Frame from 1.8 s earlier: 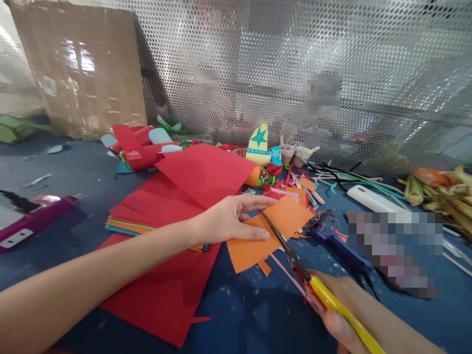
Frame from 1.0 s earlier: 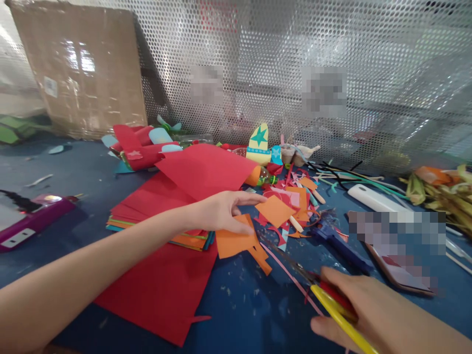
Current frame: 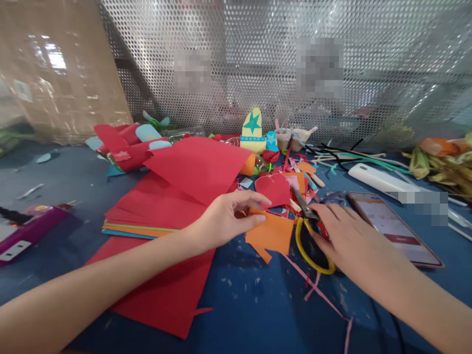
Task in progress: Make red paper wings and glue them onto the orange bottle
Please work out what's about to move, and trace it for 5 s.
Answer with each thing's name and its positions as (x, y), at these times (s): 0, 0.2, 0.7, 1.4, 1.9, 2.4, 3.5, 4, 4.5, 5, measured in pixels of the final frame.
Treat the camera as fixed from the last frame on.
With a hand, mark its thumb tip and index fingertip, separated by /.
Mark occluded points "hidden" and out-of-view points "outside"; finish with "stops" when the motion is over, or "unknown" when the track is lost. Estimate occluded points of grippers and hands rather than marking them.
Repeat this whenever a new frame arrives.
small orange paper piece: (271, 233) (279, 261) stops
left hand: (265, 218)/(269, 209) (273, 247)/(276, 238) (277, 297)/(275, 284) (269, 279)/(276, 284) (268, 275)/(267, 281) (271, 276)/(271, 278) (273, 274)/(268, 283) (271, 268)/(270, 280) (272, 273)/(264, 288) (269, 274)/(264, 286)
right hand: (316, 229)/(311, 214) (294, 276)/(294, 258) (291, 273)/(284, 282) (286, 281)/(278, 280) (287, 278)/(289, 283) (288, 277)/(290, 284) (286, 278)/(285, 280) (289, 278)/(285, 275) (286, 287)/(286, 286) (290, 275)/(292, 289)

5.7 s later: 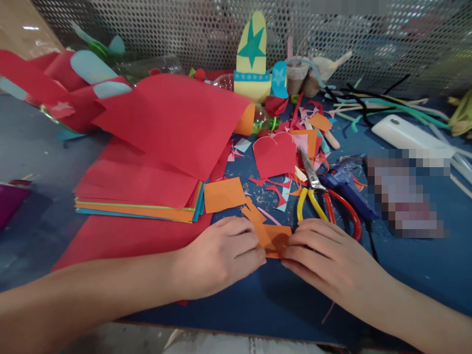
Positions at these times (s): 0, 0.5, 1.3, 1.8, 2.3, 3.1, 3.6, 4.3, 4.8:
left hand: (264, 257)/(255, 259) (270, 255)/(263, 261) (268, 256)/(262, 261) (266, 253)/(262, 258) (263, 256)/(263, 258) (267, 253)/(266, 260) (265, 255)/(265, 258) (268, 251)/(261, 258) (265, 253)/(261, 259)

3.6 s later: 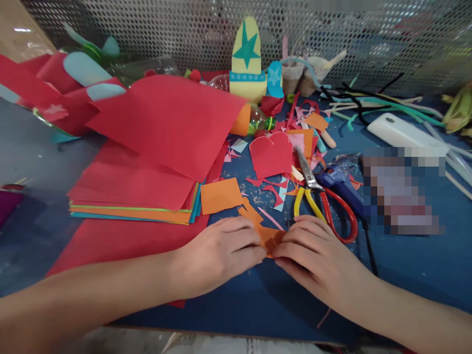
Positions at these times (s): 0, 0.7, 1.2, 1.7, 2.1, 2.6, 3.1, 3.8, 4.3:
left hand: (262, 256)/(262, 259) (265, 251)/(259, 258) (262, 254)/(258, 260) (263, 253)/(254, 259) (264, 255)/(253, 260) (262, 255)/(258, 259) (263, 256)/(258, 261) (263, 255)/(263, 258) (262, 254)/(261, 260)
right hand: (279, 257)/(274, 259) (285, 250)/(284, 259) (280, 254)/(279, 261) (285, 259)/(284, 263) (284, 258)/(281, 261) (286, 258)/(283, 264) (281, 259)/(279, 262) (282, 259)/(277, 261) (280, 258)/(275, 260)

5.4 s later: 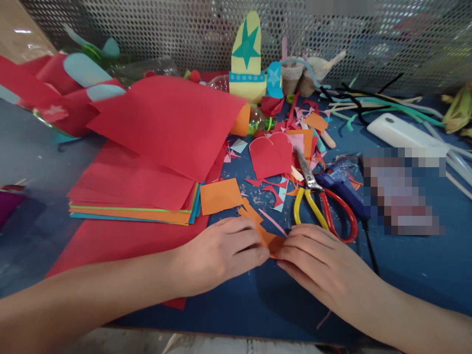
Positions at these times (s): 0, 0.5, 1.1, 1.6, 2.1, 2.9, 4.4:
left hand: (261, 255)/(263, 257) (265, 255)/(262, 261) (263, 253)/(266, 258) (262, 253)/(264, 257) (262, 252)/(267, 255) (261, 250)/(267, 248) (264, 253)/(265, 255)
right hand: (282, 259)/(276, 259) (283, 259)/(276, 261) (282, 256)/(280, 262) (289, 259)/(279, 259) (293, 250)/(291, 255) (293, 252)/(282, 252) (288, 256)/(284, 263)

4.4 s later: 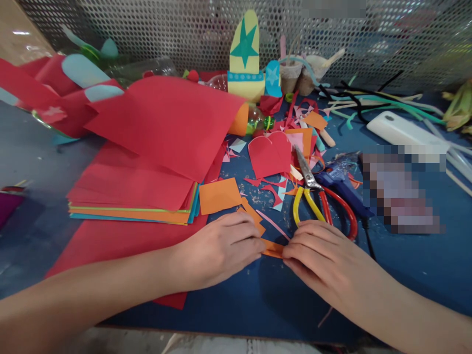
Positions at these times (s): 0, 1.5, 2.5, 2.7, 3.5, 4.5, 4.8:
small orange paper piece: (274, 250) (275, 247) (280, 238) (284, 230) (284, 236) (292, 255) (291, 253)
left hand: (263, 253)/(264, 255) (261, 249)/(267, 249) (268, 233)/(275, 232) (277, 222)/(284, 225) (276, 224)/(284, 227) (286, 247)/(296, 240) (283, 240)/(293, 235)
right hand: (287, 255)/(283, 263) (291, 252)/(285, 255) (290, 245)/(286, 241) (296, 238)/(290, 239) (288, 248)/(286, 264) (294, 255)/(291, 287) (293, 254)/(289, 280)

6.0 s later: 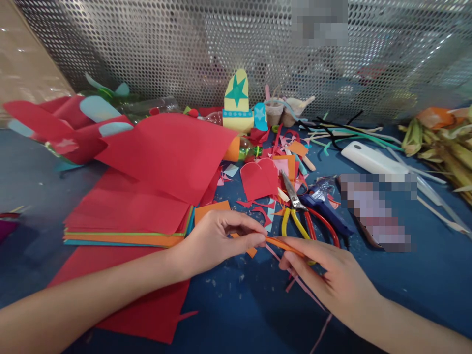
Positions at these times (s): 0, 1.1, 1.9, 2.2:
small orange paper piece: (284, 247) (261, 232) (251, 212) (250, 213)
blue hot glue gun: (323, 208) (324, 205) (351, 230) (343, 238)
left hand: (264, 239)/(266, 238) (265, 226)/(262, 230) (255, 209)/(252, 212) (254, 208)/(250, 212)
right hand: (287, 256)/(273, 246) (319, 204)/(329, 201) (336, 235)/(325, 228) (323, 257)/(305, 232)

